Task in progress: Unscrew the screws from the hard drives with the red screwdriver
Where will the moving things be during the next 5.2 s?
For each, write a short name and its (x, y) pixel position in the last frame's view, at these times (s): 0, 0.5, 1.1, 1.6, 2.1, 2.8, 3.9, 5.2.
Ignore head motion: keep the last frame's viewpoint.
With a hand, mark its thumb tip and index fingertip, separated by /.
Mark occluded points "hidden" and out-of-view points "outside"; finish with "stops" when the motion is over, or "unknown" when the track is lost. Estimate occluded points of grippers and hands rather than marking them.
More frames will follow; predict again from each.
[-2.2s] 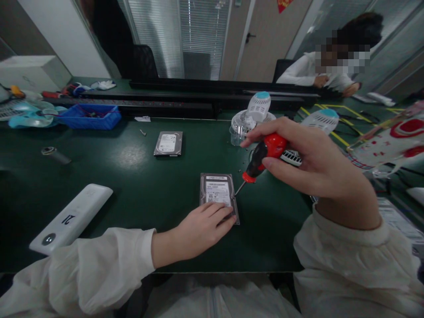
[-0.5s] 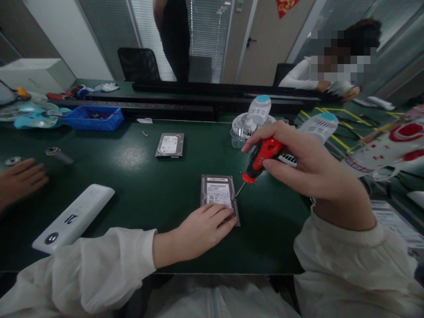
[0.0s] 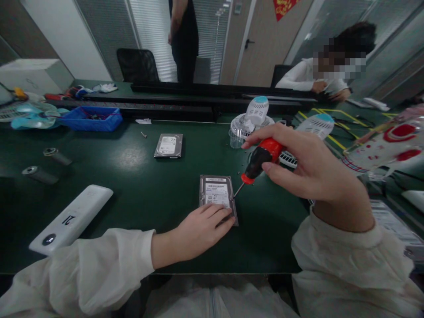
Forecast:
red and black screwdriver: (256, 164) (256, 164) (255, 164) (263, 160) (306, 150) (279, 201) (278, 196) (278, 196)
left hand: (223, 227)/(234, 219) (223, 228)/(234, 219) (222, 227)/(234, 219) (223, 227)/(234, 219) (223, 228)/(233, 219) (221, 225)/(233, 219) (221, 226)/(233, 218) (211, 218)/(229, 211)
right hand: (258, 165)/(246, 148) (255, 162)/(247, 150) (255, 161)/(249, 147) (260, 157)/(256, 142) (291, 158)/(311, 138) (277, 215)/(275, 213) (256, 178)/(254, 179) (261, 180)/(264, 182)

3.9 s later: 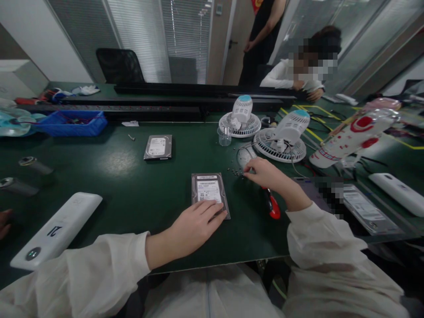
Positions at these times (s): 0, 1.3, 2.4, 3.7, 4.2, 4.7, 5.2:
small screw: hidden (251, 174) (227, 208) (225, 206) (225, 206) (226, 205) (246, 182)
left hand: (214, 221)/(225, 212) (204, 214)/(221, 206) (206, 211)/(220, 203) (209, 209)/(220, 202) stops
right hand: (245, 173)/(243, 174) (249, 174)/(252, 176) (226, 210)/(228, 208) (223, 208)/(227, 207) (222, 209)/(229, 207) (224, 207)/(230, 206) (245, 182)/(248, 185)

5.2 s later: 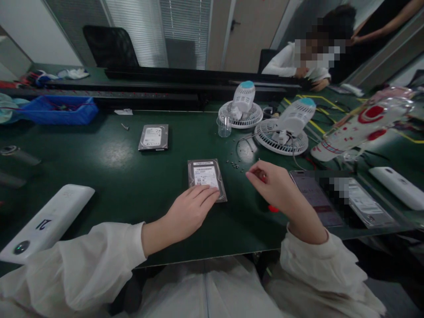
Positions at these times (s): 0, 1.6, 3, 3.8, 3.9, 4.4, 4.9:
red and black screwdriver: (269, 196) (345, 156) (262, 170) (238, 164) stops
small screw: (246, 174) (242, 172) (222, 198) (219, 198) stops
left hand: (208, 203)/(219, 195) (205, 208)/(216, 204) (210, 210)/(223, 201) stops
right hand: (245, 175)/(248, 178) (345, 151)/(381, 126) (267, 165)/(272, 137) (237, 164)/(224, 146) (241, 164)/(220, 146) (232, 167)/(221, 148) (236, 168)/(229, 144)

